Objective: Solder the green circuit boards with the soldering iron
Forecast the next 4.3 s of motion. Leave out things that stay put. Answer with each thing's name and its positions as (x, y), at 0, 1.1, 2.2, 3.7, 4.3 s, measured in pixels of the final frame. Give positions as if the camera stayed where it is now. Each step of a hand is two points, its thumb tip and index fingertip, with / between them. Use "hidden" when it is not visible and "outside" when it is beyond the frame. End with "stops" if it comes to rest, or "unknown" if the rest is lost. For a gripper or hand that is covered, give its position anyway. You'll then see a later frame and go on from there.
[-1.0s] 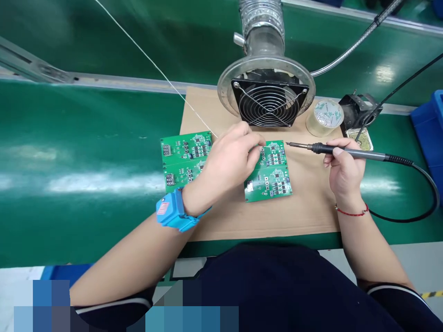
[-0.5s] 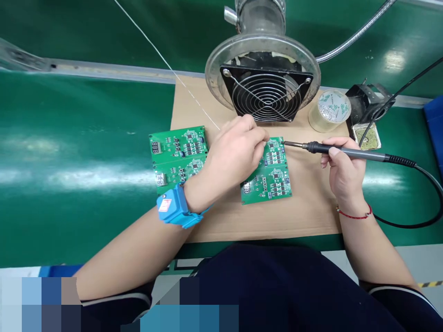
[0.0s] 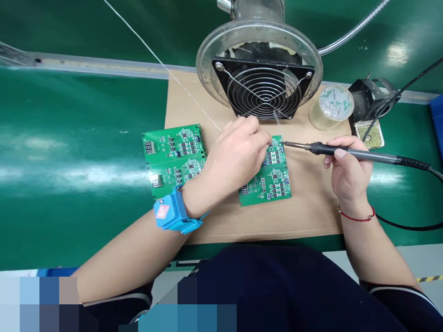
soldering iron: (352, 154) (322, 172) (364, 185) (359, 184) (359, 185)
thin silver solder wire: (170, 72) (98, 51) (57, 82) (126, 125) (140, 125)
left hand: (265, 141)/(265, 146) (284, 181)/(284, 185) (226, 185)/(242, 184) (228, 179)/(247, 180) (243, 182)/(257, 186)
right hand: (333, 147)/(327, 145) (298, 171)/(295, 151) (350, 177)/(346, 170) (342, 180)/(338, 175) (345, 182)/(341, 178)

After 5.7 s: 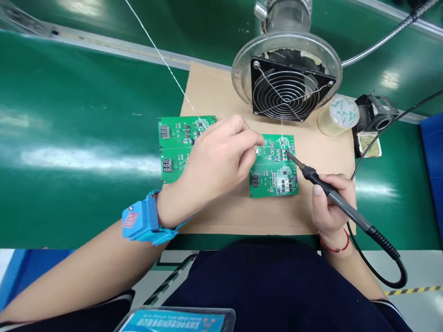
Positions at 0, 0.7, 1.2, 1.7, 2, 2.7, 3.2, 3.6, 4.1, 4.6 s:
soldering iron: (336, 197) (332, 194) (334, 197) (336, 198) (336, 200) (336, 198) (339, 196) (347, 206) (343, 234) (340, 231)
thin silver solder wire: (170, 69) (198, 81) (204, 83) (204, 86) (208, 87) (182, 93) (174, 83) (141, 94) (171, 102) (184, 110)
left hand: (251, 142)/(261, 150) (266, 143)/(268, 147) (269, 148)/(268, 153) (271, 153)/(272, 159) (272, 157)/(273, 163) (270, 151)/(272, 154) (246, 152)/(255, 160) (268, 182)/(268, 186) (265, 176)/(267, 180) (274, 177)/(274, 183)
right hand: (311, 187)/(317, 177) (309, 187)/(316, 177) (313, 189)/(317, 181) (316, 190)/(320, 182) (315, 192)/(318, 184) (314, 190)/(319, 181) (319, 189)/(323, 181) (329, 200)/(333, 192) (323, 224)/(326, 218) (319, 222)/(322, 215)

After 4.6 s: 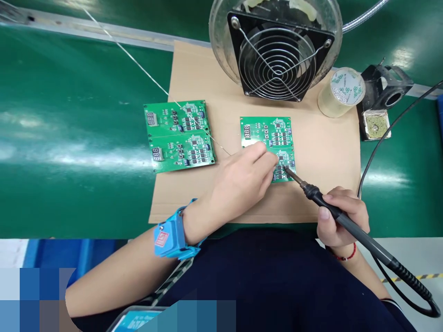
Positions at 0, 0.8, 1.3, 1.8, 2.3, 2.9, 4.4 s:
soldering iron: (341, 218) (344, 222) (351, 220) (348, 221) (346, 223) (349, 212) (356, 206)
thin silver solder wire: (159, 86) (162, 82) (146, 88) (190, 82) (178, 90) (145, 69) outside
left hand: (269, 163)/(271, 169) (274, 170)/(276, 176) (271, 177)/(277, 178) (267, 172)/(271, 179) (273, 171)/(273, 176) (226, 122)/(231, 121) (132, 101)/(113, 86)
right hand: (318, 209)/(321, 201) (321, 211)/(323, 206) (333, 211)/(334, 205) unknown

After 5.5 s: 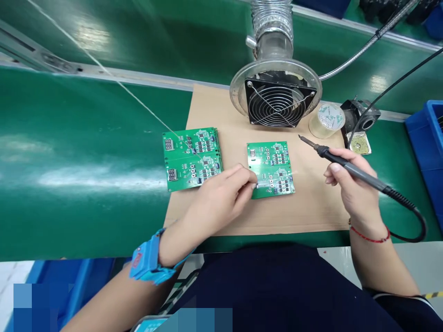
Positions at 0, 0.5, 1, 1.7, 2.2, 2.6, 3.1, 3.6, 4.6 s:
soldering iron: (352, 169) (347, 151) (342, 152) (342, 152) (343, 151) (341, 152) (347, 151) (353, 178) (351, 180)
thin silver solder wire: (132, 94) (155, 83) (180, 97) (192, 100) (198, 102) (198, 103) (191, 100) (204, 98) (208, 110)
left hand: (247, 180)/(252, 187) (232, 154)/(246, 155) (236, 146)/(248, 149) (247, 148)/(259, 153) (253, 148)/(263, 151) (255, 149)/(264, 152) (251, 149)/(260, 151) (255, 167)/(262, 174) (269, 170)/(272, 175)
right hand: (328, 165)/(328, 151) (333, 147)/(333, 144) (326, 150)/(324, 146) (327, 150)/(324, 147) (328, 149)/(326, 145) (326, 150)/(323, 146) (334, 149)/(332, 144) (342, 176)/(341, 173) (337, 177)/(334, 174)

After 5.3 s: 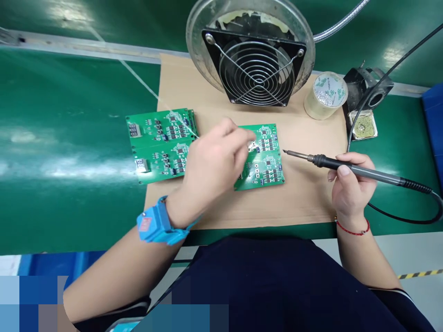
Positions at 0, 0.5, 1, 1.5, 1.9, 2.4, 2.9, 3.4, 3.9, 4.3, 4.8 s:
soldering iron: (353, 169) (353, 173) (323, 181) (318, 177) (317, 177) (319, 181) (322, 183) (323, 185) (322, 185) (323, 184) (311, 188)
thin silver solder wire: (149, 89) (89, 74) (124, 66) (147, 61) (163, 70) (175, 72) (173, 74) (133, 85) (174, 77) (177, 77) (126, 81)
left hand: (245, 140)/(254, 142) (235, 140)/(236, 138) (225, 142)/(241, 138) (238, 133)/(249, 136) (248, 137)/(257, 139) (249, 144)/(258, 143) (250, 148)/(263, 144) (241, 148)/(259, 148) (253, 148)/(269, 138) (260, 147)/(272, 141) (267, 182)/(277, 174)
right hand: (338, 166)/(337, 160) (330, 169)/(332, 158) (301, 174)/(304, 165) (298, 172)/(300, 164) (296, 172)/(299, 164) (299, 176)/(302, 168) (302, 177)/(304, 170) (302, 179)/(305, 172) (302, 179)/(304, 172) (302, 180)/(304, 171) (288, 185)/(288, 164)

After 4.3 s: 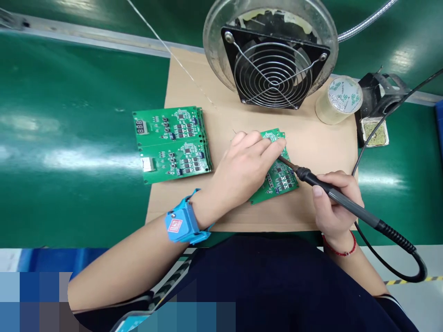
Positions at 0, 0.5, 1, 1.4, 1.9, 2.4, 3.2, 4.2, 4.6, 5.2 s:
soldering iron: (335, 195) (322, 198) (341, 188) (346, 204) (348, 225) (347, 224) (344, 224) (350, 229) (350, 228) (352, 232)
thin silver solder wire: (190, 76) (140, 79) (65, 71) (104, 75) (129, 97) (143, 99) (138, 105) (146, 107) (156, 107) (163, 109)
left hand: (270, 151)/(281, 144) (276, 188)/(287, 180) (245, 180)/(249, 187) (238, 178)/(250, 180) (237, 170)/(251, 175) (252, 177)/(260, 178) (246, 177)/(257, 180) (258, 181)/(265, 184) (263, 181)/(267, 183) (268, 184)/(270, 189)
right hand: (312, 187)/(316, 179) (298, 192)/(300, 171) (312, 180)/(319, 160) (324, 200)/(327, 183) (329, 218)/(325, 207) (329, 218)/(325, 207) (327, 218)/(323, 209) (332, 221)/(327, 213) (334, 221)/(328, 213) (336, 225)/(330, 218)

